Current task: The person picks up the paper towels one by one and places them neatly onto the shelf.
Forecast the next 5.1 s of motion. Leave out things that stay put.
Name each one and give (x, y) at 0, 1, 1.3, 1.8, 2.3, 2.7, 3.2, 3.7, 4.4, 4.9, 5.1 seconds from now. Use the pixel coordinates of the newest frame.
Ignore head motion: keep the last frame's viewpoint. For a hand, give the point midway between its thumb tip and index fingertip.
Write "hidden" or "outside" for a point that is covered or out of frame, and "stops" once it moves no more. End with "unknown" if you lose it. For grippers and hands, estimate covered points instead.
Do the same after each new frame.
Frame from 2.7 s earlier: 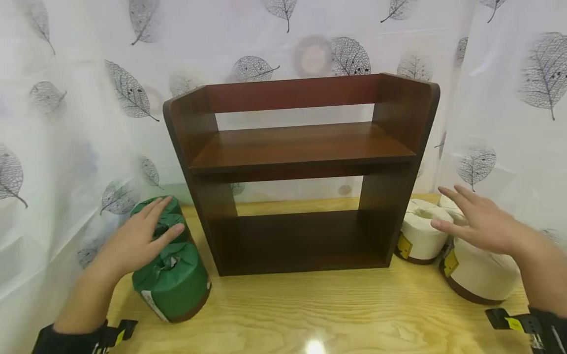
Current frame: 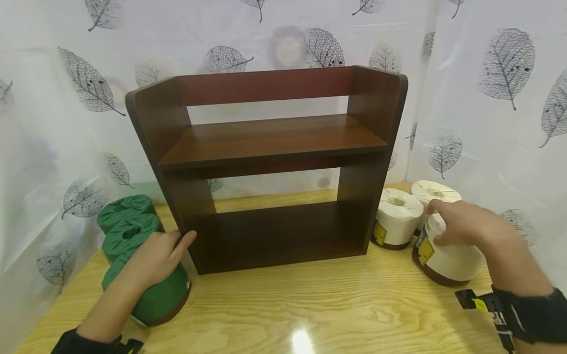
white wrapped paper roll: (449, 250) (431, 257) (418, 264) (402, 264) (375, 263) (348, 259) (338, 250) (328, 233) (326, 224) stops
right hand: (430, 230) (418, 235) (409, 242) (397, 246) (384, 251) (356, 249) (342, 240) (324, 222) (317, 209) stops

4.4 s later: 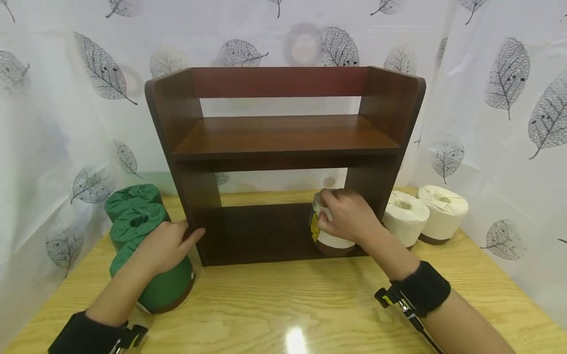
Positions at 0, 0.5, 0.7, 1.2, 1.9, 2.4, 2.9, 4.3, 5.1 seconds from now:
white wrapped paper roll: (335, 224) (335, 224) (335, 222) (335, 220) (334, 219) (332, 217) (333, 216) (335, 214) (338, 212)

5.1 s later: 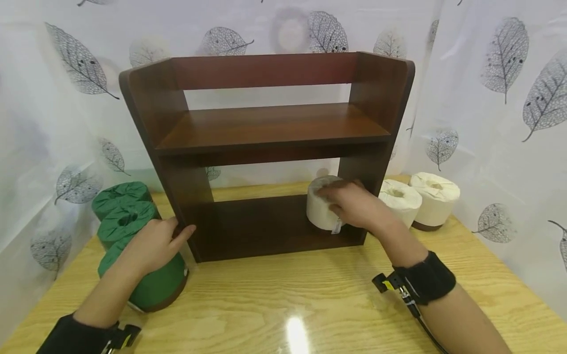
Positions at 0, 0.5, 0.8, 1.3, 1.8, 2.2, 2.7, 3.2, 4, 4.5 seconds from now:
white wrapped paper roll: (399, 205) (399, 205) (399, 205) (399, 205) (399, 205) (399, 205) (391, 212) (393, 212) (390, 214) (392, 202)
right hand: (324, 199) (347, 181) (372, 167) (411, 151) (392, 175) (384, 193) (374, 194) (378, 201) (377, 200) (384, 182)

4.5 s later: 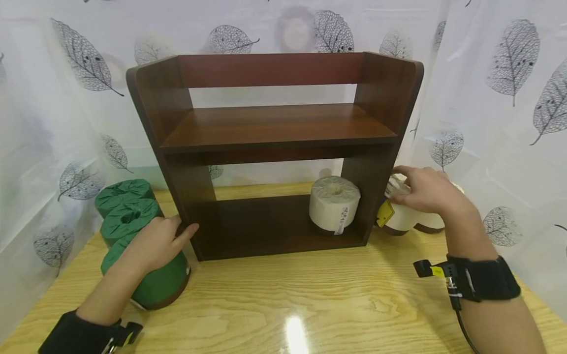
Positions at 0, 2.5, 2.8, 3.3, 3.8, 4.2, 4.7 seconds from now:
white wrapped paper roll: (401, 205) (407, 128) (366, 145) (335, 169) (286, 209) (277, 211) (279, 215)
right hand: (389, 184) (419, 161) (387, 172) (360, 195) (293, 222) (276, 212) (275, 211)

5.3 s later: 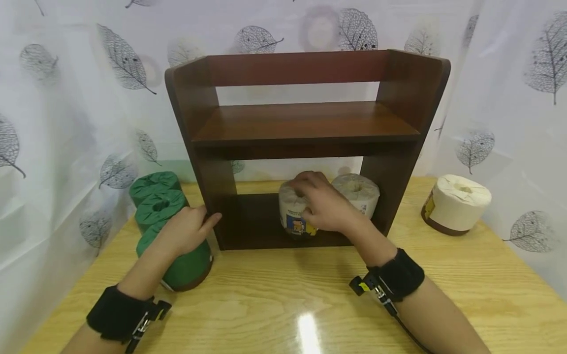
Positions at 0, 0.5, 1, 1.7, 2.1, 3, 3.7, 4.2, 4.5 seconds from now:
right hand: (297, 197) (289, 209) (292, 209) (295, 203) (317, 177) (333, 182) (335, 187) (350, 191) (356, 191)

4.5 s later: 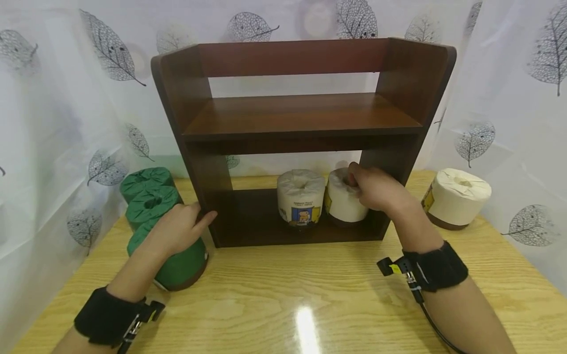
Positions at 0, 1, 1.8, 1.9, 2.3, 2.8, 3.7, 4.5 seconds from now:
right hand: (355, 187) (332, 166) (334, 180) (333, 180) (332, 183) (335, 187) (350, 188) (338, 182)

